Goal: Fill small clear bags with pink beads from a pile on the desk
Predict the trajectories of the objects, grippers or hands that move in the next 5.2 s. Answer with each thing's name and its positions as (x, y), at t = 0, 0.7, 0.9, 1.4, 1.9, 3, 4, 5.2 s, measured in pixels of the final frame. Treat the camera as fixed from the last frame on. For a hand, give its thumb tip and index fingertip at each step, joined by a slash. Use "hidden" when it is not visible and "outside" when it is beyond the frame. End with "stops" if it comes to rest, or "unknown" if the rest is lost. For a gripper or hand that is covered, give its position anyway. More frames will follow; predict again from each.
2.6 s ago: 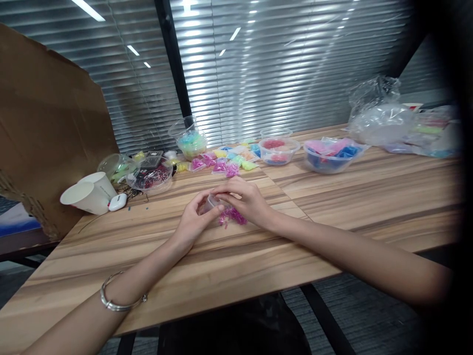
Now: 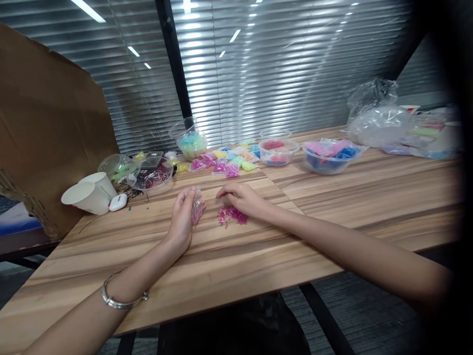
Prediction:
small clear plastic bag: (197, 205) (180, 193) (190, 200) (201, 204) (201, 204) (209, 206) (200, 200) (198, 207)
pile of pink beads: (232, 215) (223, 221) (222, 221) (223, 222) (233, 216) stops
left hand: (195, 188)/(197, 190) (182, 176)/(184, 182) (188, 185)/(187, 189) (184, 190)/(180, 179) (190, 180)/(202, 183) (205, 197)/(205, 181) (195, 186)/(192, 175) (208, 195)/(197, 174)
right hand: (230, 195)/(218, 198) (214, 213)/(209, 211) (213, 212)/(208, 210) (213, 213)/(206, 206) (219, 194)/(209, 194) (223, 184)/(212, 198) (232, 248)/(203, 220) (235, 244)/(203, 218)

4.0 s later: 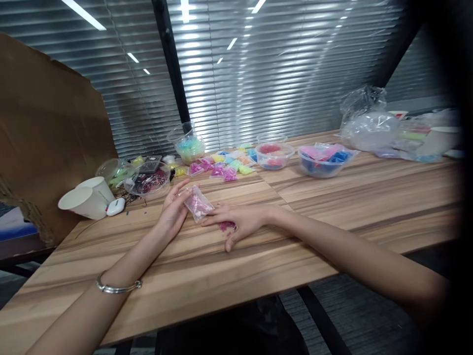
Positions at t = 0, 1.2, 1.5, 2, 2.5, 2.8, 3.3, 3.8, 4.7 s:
left hand: (192, 190)/(190, 179) (205, 199)/(194, 178) (210, 207)/(195, 179) (207, 200)/(200, 183) (202, 196)/(196, 184) (204, 196)/(199, 187) (204, 196)/(200, 189) stops
right hand: (229, 252)/(200, 224) (232, 248)/(200, 223) (221, 235)/(205, 227) (214, 215)/(208, 223) (218, 207)/(209, 221) (220, 193)/(212, 207) (249, 240)/(258, 260) (232, 222)/(228, 237) (239, 216)/(241, 233)

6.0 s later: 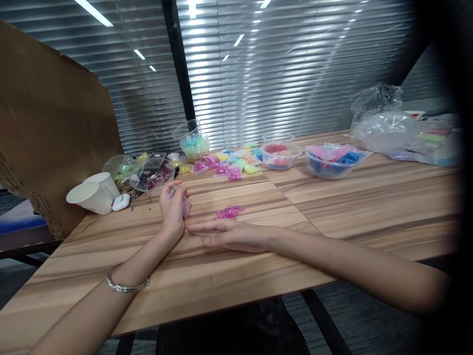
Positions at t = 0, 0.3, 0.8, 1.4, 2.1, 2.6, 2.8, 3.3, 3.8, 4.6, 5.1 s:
left hand: (185, 186)/(181, 182) (184, 186)/(180, 183) (185, 188)/(180, 184) (187, 189)/(181, 185) (188, 189)/(183, 184) (199, 191)/(194, 186) (200, 192)/(196, 187) stops
right hand: (205, 241)/(187, 228) (209, 214)/(202, 198) (229, 184)/(220, 182) (216, 225)/(208, 205) (219, 212)/(211, 213) stops

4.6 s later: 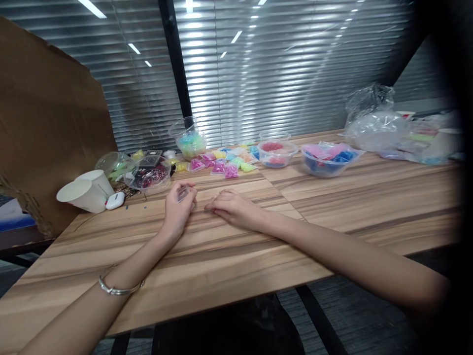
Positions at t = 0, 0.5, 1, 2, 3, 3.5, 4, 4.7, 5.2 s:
right hand: (215, 210)/(206, 211) (217, 210)/(209, 211) (217, 210)/(210, 213) (216, 216)/(211, 218) (218, 212)/(212, 216) (216, 216)/(211, 216) (217, 211)/(212, 210) (216, 213)/(214, 214) (217, 214)/(216, 215)

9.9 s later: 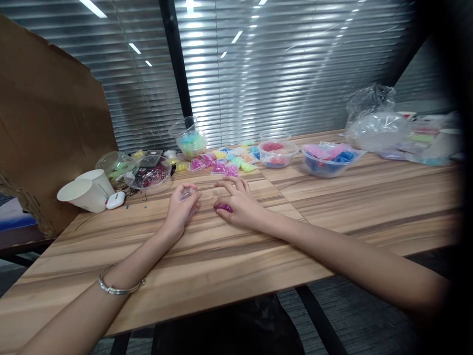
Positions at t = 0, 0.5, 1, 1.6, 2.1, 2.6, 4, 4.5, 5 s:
small clear plastic bag: (188, 199) (188, 200) (192, 199) (205, 207) (208, 214) hidden hidden hidden hidden
left hand: (203, 192)/(196, 189) (203, 191)/(196, 189) (207, 196)/(202, 191) (217, 209)/(217, 199) (211, 214)/(217, 210) stops
right hand: (220, 209)/(217, 209) (219, 209)/(217, 211) (218, 202)/(217, 204) (217, 205)/(214, 207) (214, 216)/(213, 221) (214, 218)/(212, 222) (209, 224)/(212, 232) (208, 229)/(214, 236) (209, 228)/(214, 235)

